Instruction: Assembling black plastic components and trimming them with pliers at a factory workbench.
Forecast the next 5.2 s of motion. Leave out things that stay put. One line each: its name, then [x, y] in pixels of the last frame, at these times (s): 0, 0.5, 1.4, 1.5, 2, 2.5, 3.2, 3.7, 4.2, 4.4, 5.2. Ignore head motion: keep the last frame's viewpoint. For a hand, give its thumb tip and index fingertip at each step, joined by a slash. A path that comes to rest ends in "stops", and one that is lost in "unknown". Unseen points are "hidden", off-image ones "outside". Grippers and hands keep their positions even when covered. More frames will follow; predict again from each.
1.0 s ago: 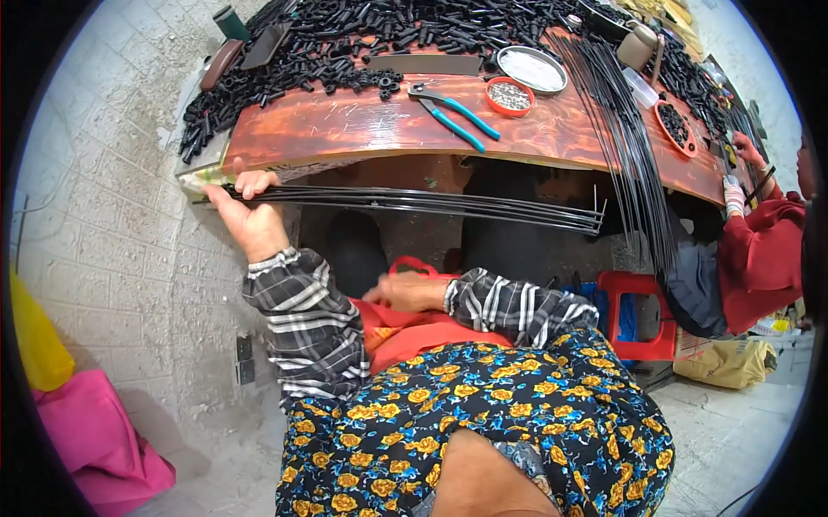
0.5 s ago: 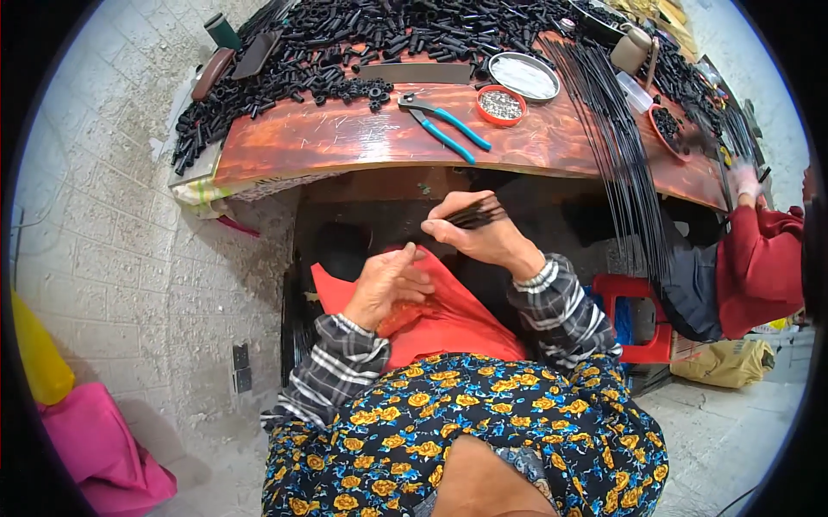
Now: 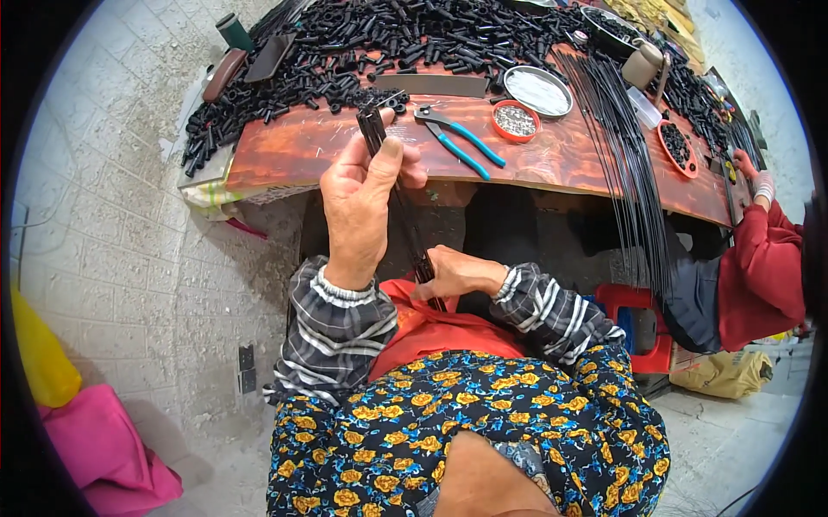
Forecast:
bundle of thin black metal ribs: [405, 215] [421, 191] [417, 188] [419, 189] [420, 191] [417, 191] [425, 189] [432, 181] [441, 167] [445, 169] [415, 193]
small black plastic notched ring: hidden hidden hidden hidden hidden hidden hidden [392, 108] [391, 119] [390, 118] [374, 79]
left hand: [395, 146]/[397, 119] [424, 137]/[422, 114] [373, 85]/[390, 98] [376, 84]/[394, 94] [372, 88]/[382, 100] [367, 102]/[385, 97] [370, 100]/[378, 100] [353, 113]/[363, 108] [393, 125]/[388, 116] [393, 125]/[386, 116] [356, 72]/[366, 66]
right hand: [418, 301]/[438, 289] [409, 119]/[410, 117] [413, 93]/[403, 108] [417, 78]/[405, 102] [394, 125]/[401, 122] [397, 119]/[402, 119] [397, 125]/[418, 122] [419, 109]/[409, 104] [440, 93]/[429, 94] [443, 99]/[431, 92] [381, 123]/[375, 118]

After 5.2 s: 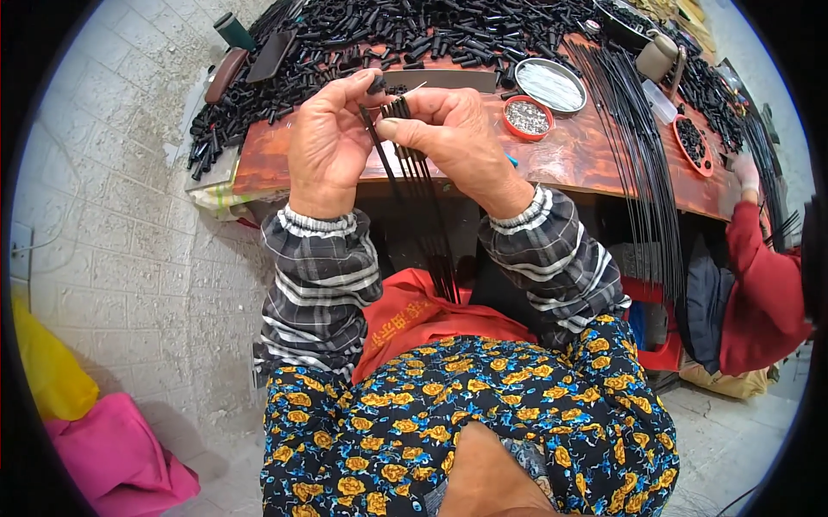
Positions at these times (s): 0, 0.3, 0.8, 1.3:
small black plastic notched ring: [375, 84] [372, 96] [383, 100] [393, 99]
left hand: [356, 76]/[367, 68] [357, 84]/[365, 79] [360, 87]/[379, 85] [376, 104]/[391, 86]
right hand: [384, 130]/[378, 124] [382, 129]/[380, 124] [383, 129]/[398, 133] [391, 125]/[403, 135]

